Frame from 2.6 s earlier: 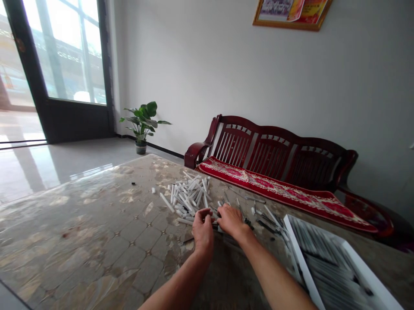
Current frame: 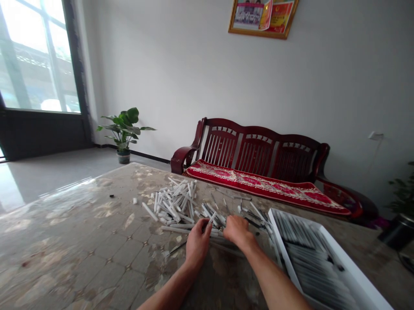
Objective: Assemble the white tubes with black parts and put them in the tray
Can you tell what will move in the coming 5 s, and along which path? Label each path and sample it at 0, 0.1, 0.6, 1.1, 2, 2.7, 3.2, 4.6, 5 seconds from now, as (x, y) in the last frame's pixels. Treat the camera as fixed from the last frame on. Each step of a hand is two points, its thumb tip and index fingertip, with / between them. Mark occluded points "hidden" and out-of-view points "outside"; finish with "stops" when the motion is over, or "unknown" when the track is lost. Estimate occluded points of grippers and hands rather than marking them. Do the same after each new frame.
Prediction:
white pen tube: (211, 221) (211, 221) (221, 228) (230, 235) (225, 232) (220, 237) (220, 236) (229, 240) (231, 242)
thin pen refill: hidden (227, 221) (239, 228) (242, 227) hidden hidden hidden hidden hidden
left hand: (211, 223)/(213, 224) (212, 223)/(213, 225) (219, 232)/(221, 230) (227, 242)/(230, 240) (227, 236)/(228, 235) (223, 237)/(225, 236) (224, 238)/(227, 237) (228, 244)/(233, 244) (226, 246)/(232, 245)

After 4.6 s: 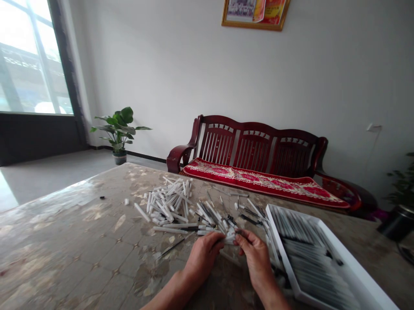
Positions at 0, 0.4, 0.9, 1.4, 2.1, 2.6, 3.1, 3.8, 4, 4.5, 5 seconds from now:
white pen tube: (223, 239) (225, 240) (229, 240) (228, 240) (228, 240) (229, 241) (205, 222) (207, 225) (207, 225) (207, 226) (211, 230)
pen cap with black end: hidden hidden hidden hidden hidden hidden (252, 237) (242, 235) (243, 237) (239, 234) (233, 238)
left hand: (222, 243)/(228, 242) (220, 245)/(228, 244) (223, 247)/(228, 248) (222, 248)/(228, 248) (221, 250)/(228, 249) (221, 246)/(228, 246) (209, 219)/(209, 222) (214, 224)/(210, 226) (214, 224)/(210, 225) (213, 223)/(209, 225) (218, 229)/(212, 229)
right hand: (236, 233)/(234, 231) (234, 236)/(234, 241) (239, 236)/(238, 252) (237, 237)/(239, 253) (236, 236)/(239, 254) (236, 232)/(240, 258) (251, 235)/(248, 234) (244, 241)/(240, 238) (243, 238)/(240, 236) (236, 235)/(235, 231) (231, 236)/(230, 236)

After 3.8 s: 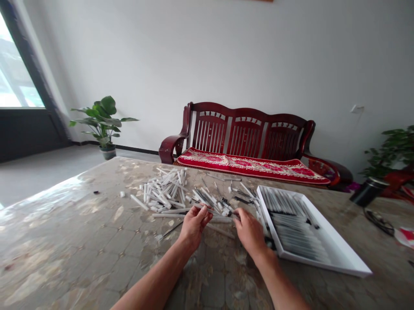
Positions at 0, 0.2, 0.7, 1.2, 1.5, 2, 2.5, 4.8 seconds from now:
white pen tube: (202, 208) (202, 208) (203, 209) (206, 212) (210, 211) (253, 207) (293, 206) hidden
pen cap with black end: (235, 214) (236, 215) (232, 213) (227, 216) (228, 216) hidden hidden hidden
left hand: (208, 206)/(205, 208) (208, 206)/(205, 208) (208, 205)/(205, 207) (212, 210)/(208, 211) (213, 211)/(208, 210) (223, 218)/(218, 214) (225, 222)/(221, 221) (186, 189)/(184, 180)
right hand: (237, 218)/(234, 216) (236, 216)/(234, 214) (229, 214)/(228, 211) (225, 215)/(224, 215) (224, 215)/(222, 217) (248, 210)/(244, 210) (294, 209)/(286, 207) (225, 228)/(218, 222)

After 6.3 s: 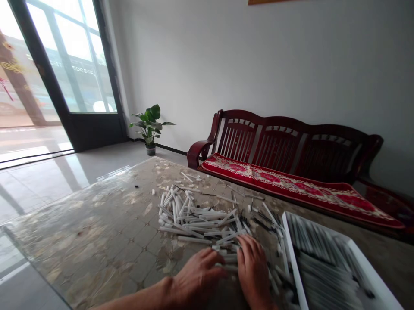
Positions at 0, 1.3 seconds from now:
left hand: (216, 281)/(228, 278) (234, 239)/(245, 254)

